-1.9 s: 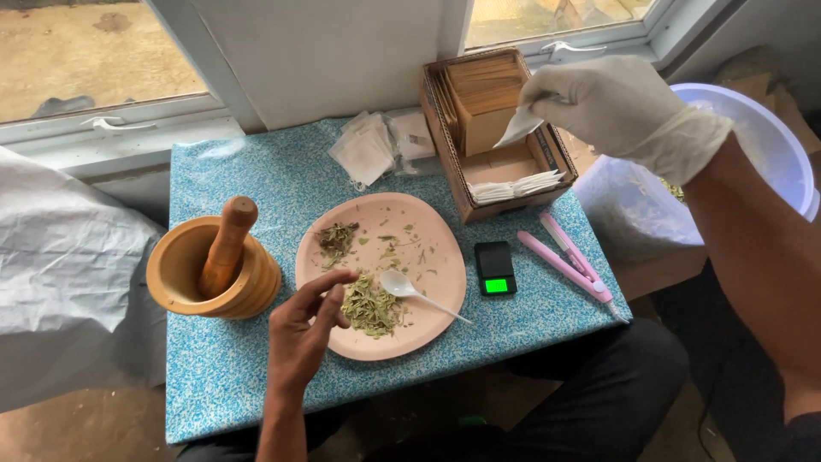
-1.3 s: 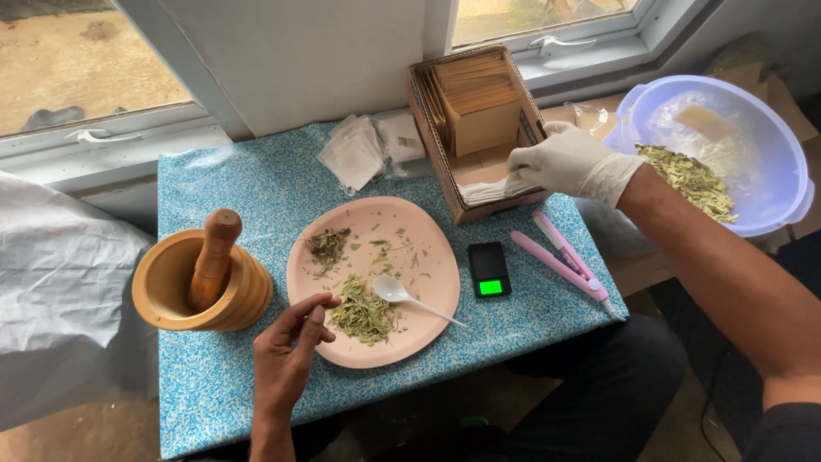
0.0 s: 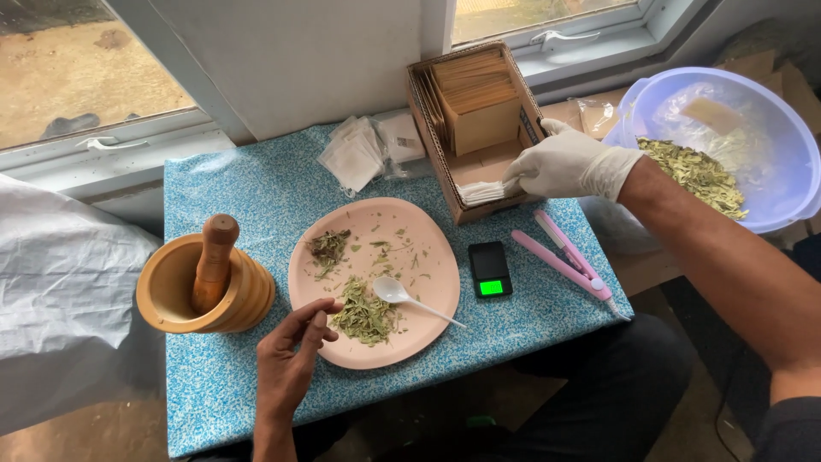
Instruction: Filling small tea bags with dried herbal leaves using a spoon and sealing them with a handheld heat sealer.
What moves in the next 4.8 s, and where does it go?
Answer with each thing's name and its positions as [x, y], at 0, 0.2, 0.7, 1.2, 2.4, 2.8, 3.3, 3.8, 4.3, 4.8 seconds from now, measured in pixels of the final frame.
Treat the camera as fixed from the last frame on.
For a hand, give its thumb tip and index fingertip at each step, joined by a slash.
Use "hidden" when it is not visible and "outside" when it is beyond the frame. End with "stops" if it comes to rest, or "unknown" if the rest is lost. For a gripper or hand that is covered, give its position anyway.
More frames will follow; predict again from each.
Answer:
left hand: [323, 318]/[333, 303] [321, 319]/[331, 304] [318, 320]/[327, 305] [311, 307]/[317, 295] [318, 294]/[320, 283] [344, 213]/[344, 193] [353, 182]/[352, 167] [358, 185]/[354, 172] [353, 174]/[347, 171] [333, 149]/[332, 146]
right hand: [529, 174]/[504, 190] [530, 178]/[508, 190] [522, 206]/[503, 178] [474, 185]/[451, 164] [443, 264]/[424, 260] [443, 263]/[426, 254] [449, 261]/[433, 256] stops

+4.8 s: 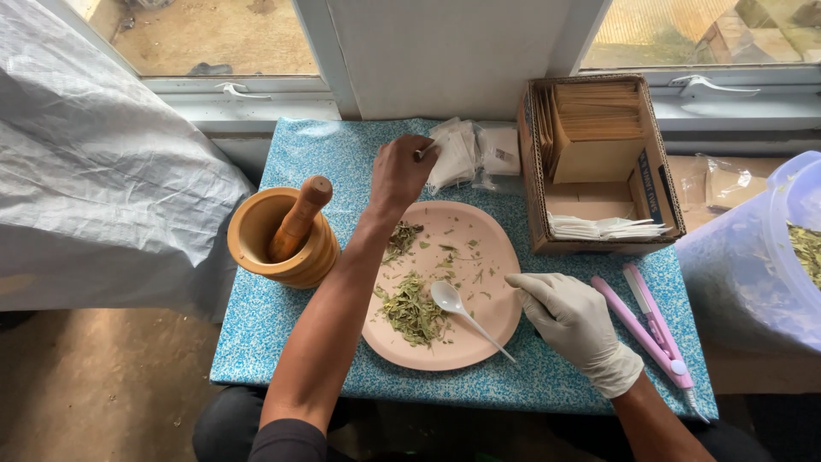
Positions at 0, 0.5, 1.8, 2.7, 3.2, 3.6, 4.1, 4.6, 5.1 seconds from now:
white paper tea bag: [445, 157] [462, 163] [515, 282] [520, 292] [518, 284] [512, 289] [509, 293] [511, 298] [507, 302]
left hand: [433, 144]/[433, 141] [470, 160]/[463, 161] [520, 298]/[509, 293] [508, 297]/[503, 294] [506, 293]/[498, 289] [500, 294]/[505, 272] [500, 301]/[508, 263] [506, 309]/[512, 264] [487, 310]/[482, 251]
right hand: [523, 290]/[509, 277] [525, 290]/[510, 273] [521, 298]/[521, 288] [526, 289]/[520, 286] [527, 299]/[515, 290] [519, 299]/[512, 297] [516, 305]/[507, 304] [518, 308]/[507, 307] [527, 306]/[527, 302]

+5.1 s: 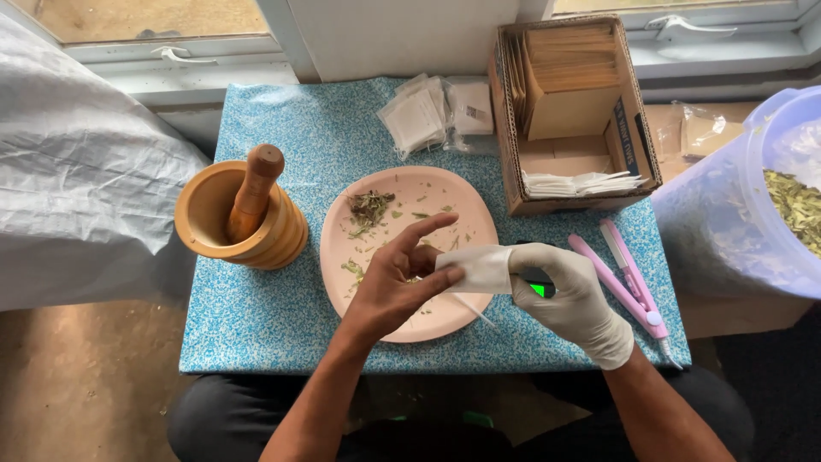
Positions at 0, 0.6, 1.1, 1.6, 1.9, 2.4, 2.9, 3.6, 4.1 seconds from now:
white paper tea bag: [475, 269] [472, 258] [474, 261] [416, 265] [357, 263] [316, 260] [302, 258] [311, 257] [311, 259]
white plastic spoon: [467, 304] [467, 304] [467, 304] [467, 304] [467, 304] [467, 304] [443, 280] [424, 226] [406, 243]
left hand: [460, 279]/[452, 217] [447, 263]/[456, 223] [486, 285]/[483, 230] [437, 293]/[429, 222] [378, 290]/[364, 228] [327, 280]/[316, 232] [312, 280]/[301, 231] [319, 277]/[311, 230] [319, 278]/[309, 231]
right hand: [501, 270]/[500, 266] [499, 260]/[497, 256] [496, 259]/[489, 252] [446, 267]/[429, 258] [376, 263]/[354, 259] [390, 240]/[386, 227] [440, 287]/[454, 279] [433, 233]/[425, 224] [417, 244]/[416, 244]

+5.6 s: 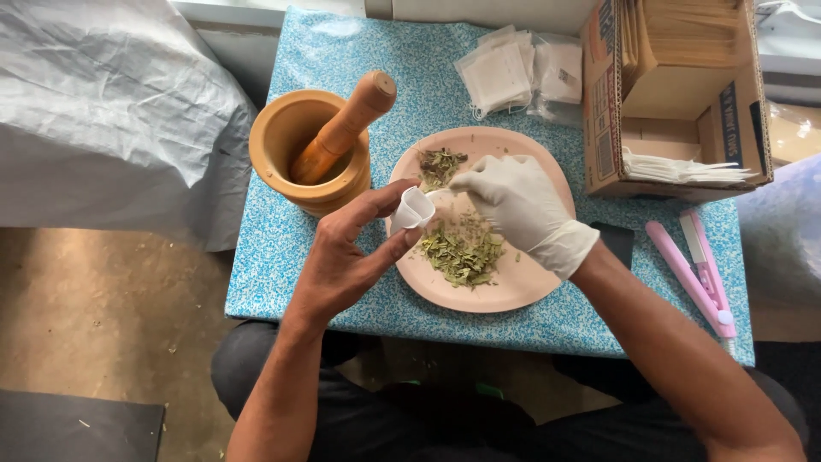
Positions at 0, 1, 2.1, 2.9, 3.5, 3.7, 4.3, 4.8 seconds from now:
white paper tea bag: [412, 210] [423, 216] [430, 232] [435, 264] [425, 254] [425, 250] [425, 252] [429, 255]
white plastic spoon: [453, 191] [516, 225] [568, 223] [529, 254] [535, 254] [543, 271] [516, 254] [523, 248]
left hand: [419, 235]/[415, 180] [428, 239]/[428, 188] [433, 254]/[440, 204] [440, 281]/[459, 237] [431, 272]/[448, 227] [431, 268]/[443, 223] [432, 269]/[446, 223] [437, 272]/[452, 225]
right hand: [473, 186]/[456, 192] [536, 223]/[525, 216] [601, 231]/[574, 215] [546, 247]/[532, 254] [554, 241]/[543, 250] [562, 269]/[547, 265] [530, 256]/[519, 251] [538, 251]/[525, 243]

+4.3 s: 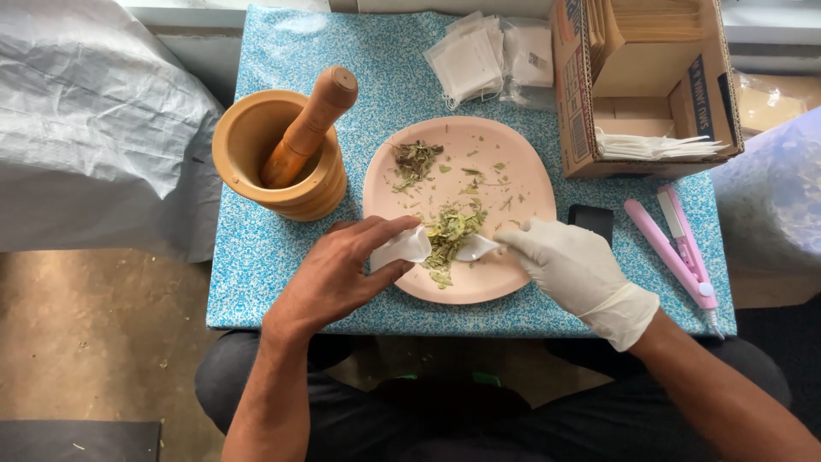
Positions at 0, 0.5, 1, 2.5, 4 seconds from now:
white paper tea bag: [402, 249] [407, 251] [414, 252] [413, 237] [394, 230]
white plastic spoon: [495, 244] [502, 237] [501, 232] [474, 219] [486, 226]
left hand: [409, 266]/[420, 218] [415, 268]/[427, 219] [421, 269]/[431, 214] [417, 250]/[426, 195] [400, 244]/[405, 193]
right hand: [509, 245]/[498, 240] [517, 239]/[504, 232] [519, 239]/[491, 228] [516, 219]/[494, 218] [502, 224]/[483, 224]

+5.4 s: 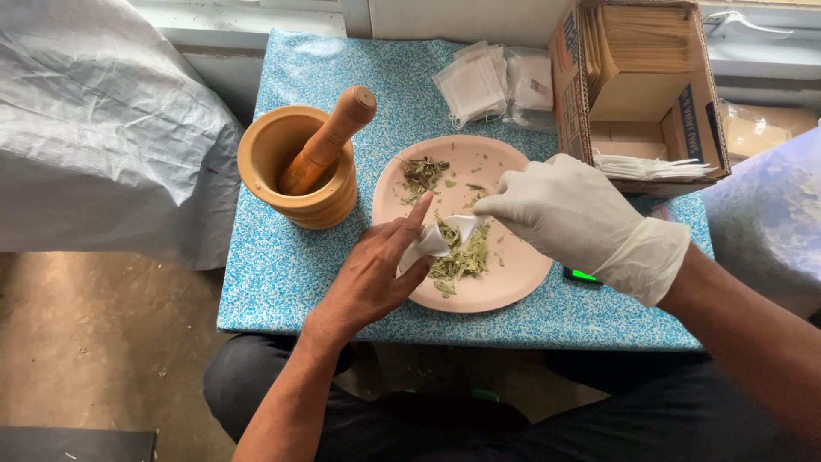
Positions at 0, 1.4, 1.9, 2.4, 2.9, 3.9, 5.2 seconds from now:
white paper tea bag: [425, 246] [437, 252] [441, 253] [442, 252] [443, 249] [438, 246] [392, 242]
white plastic spoon: [476, 218] [484, 228] [471, 232] [467, 231] [461, 236] [489, 188] [530, 258]
left hand: [432, 262]/[432, 196] [461, 282]/[433, 181] [458, 272]/[435, 182] [457, 275]/[461, 264] [460, 267]/[471, 242] [461, 270]/[468, 254] [382, 250]/[425, 245]
right hand: [501, 202]/[491, 209] [502, 217]/[492, 220] [494, 216]/[494, 224] [508, 212]/[483, 226] [503, 220]/[494, 233] [530, 173]/[504, 179] [551, 256]/[535, 255]

